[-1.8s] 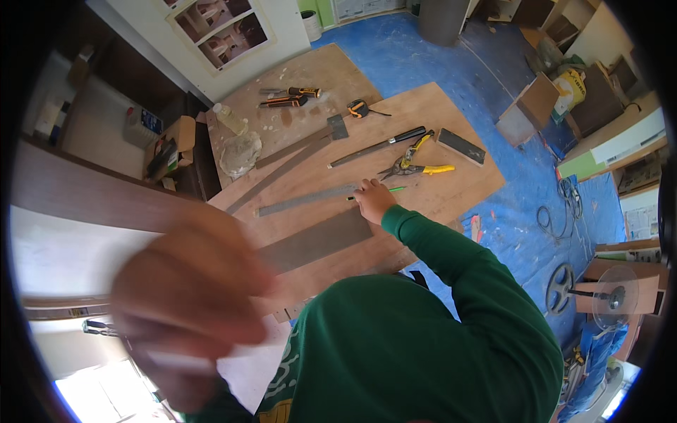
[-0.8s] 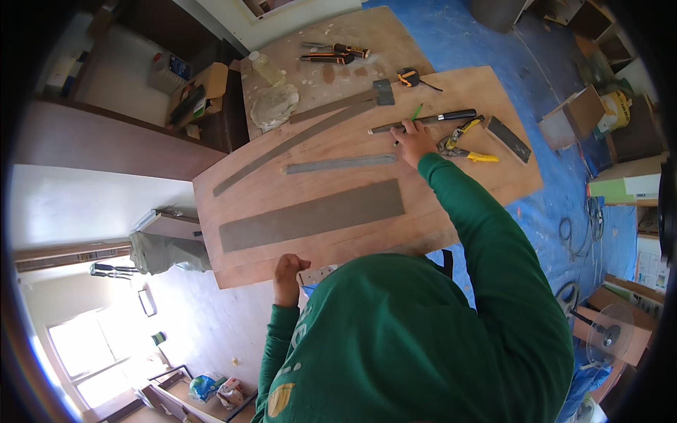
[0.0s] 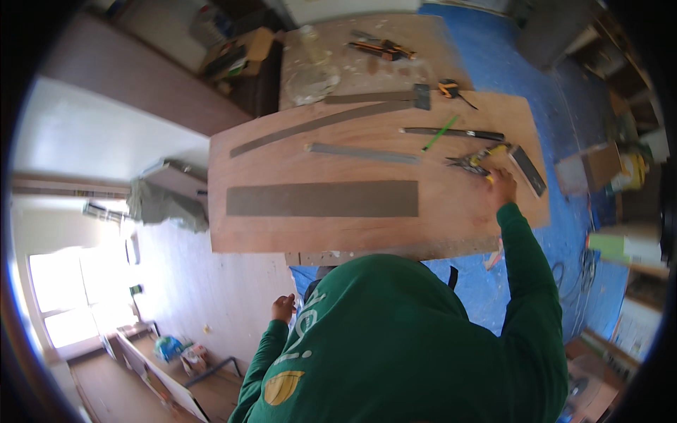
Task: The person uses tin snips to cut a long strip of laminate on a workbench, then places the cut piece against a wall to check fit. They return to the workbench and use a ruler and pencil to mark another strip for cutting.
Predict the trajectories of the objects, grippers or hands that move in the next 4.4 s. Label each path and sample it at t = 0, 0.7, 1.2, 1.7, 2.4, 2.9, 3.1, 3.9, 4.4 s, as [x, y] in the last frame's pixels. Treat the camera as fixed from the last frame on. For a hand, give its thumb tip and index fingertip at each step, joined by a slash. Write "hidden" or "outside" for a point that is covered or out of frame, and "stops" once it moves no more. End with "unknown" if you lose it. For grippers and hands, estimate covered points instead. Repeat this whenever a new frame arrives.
yellow-handled tin snips: [475, 164] [471, 183] [473, 192] [468, 198] [466, 197] [468, 197] [474, 195] [475, 197] [444, 230]
wide gray-brown laminate strip: [322, 200] [322, 200] [322, 200] [316, 197] [289, 213] [286, 216] [288, 215] [296, 204] [306, 202]
left hand: [292, 293]/[292, 303] [311, 316]/[312, 317] [333, 301]/[335, 302] [415, 215]/[399, 196] [373, 241]/[353, 236] [358, 251]/[360, 265] [361, 252]/[363, 264] [375, 236]/[382, 238] [385, 232]/[395, 233]
right hand: [490, 184]/[493, 169] [487, 194]/[488, 186] [483, 210]/[483, 197] [477, 219]/[478, 184] [479, 216]/[475, 185] [481, 215]/[476, 188] [489, 209]/[489, 199] [479, 213]/[481, 206] [455, 245]/[462, 236]

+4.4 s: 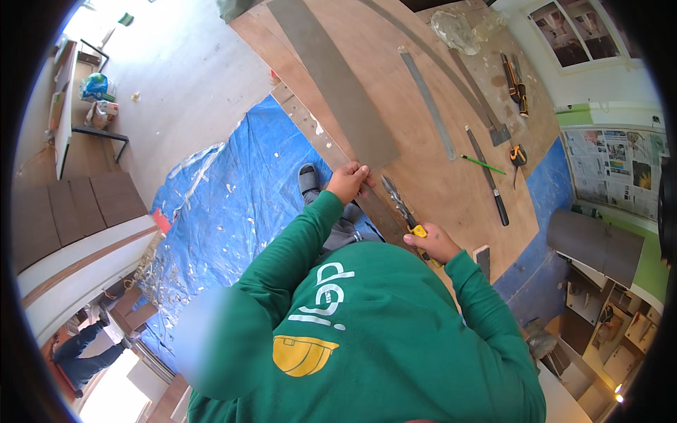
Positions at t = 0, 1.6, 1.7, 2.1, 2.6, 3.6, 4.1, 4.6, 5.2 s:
wide gray-brown laminate strip: [336, 78] [345, 92] stops

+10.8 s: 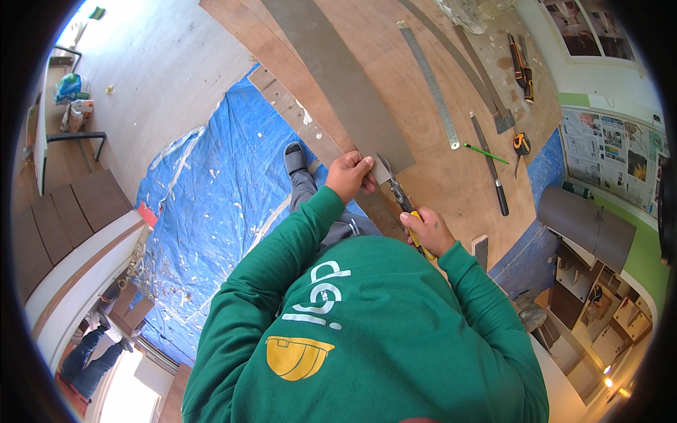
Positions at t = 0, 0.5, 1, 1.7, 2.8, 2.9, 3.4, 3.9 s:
wide gray-brown laminate strip: [338, 75] [339, 76] [341, 78] [342, 80] [344, 80] [343, 81] [347, 85] [349, 87]

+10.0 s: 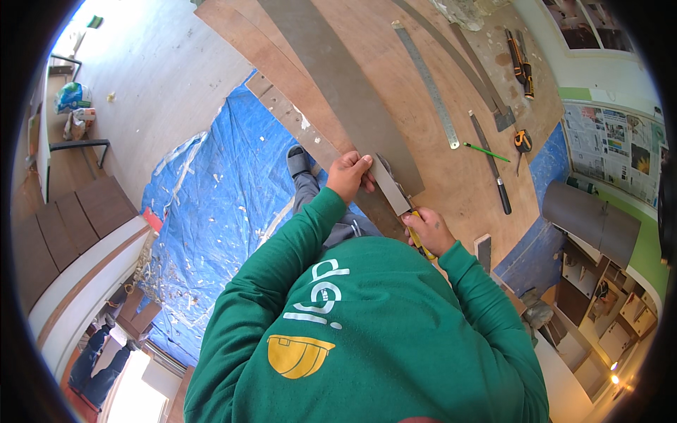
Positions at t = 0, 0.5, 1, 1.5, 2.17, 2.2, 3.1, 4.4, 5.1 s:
wide gray-brown laminate strip: [347, 90] [347, 93] [348, 95] [349, 96] [352, 102] [352, 103] [352, 105] [356, 109] [357, 111]

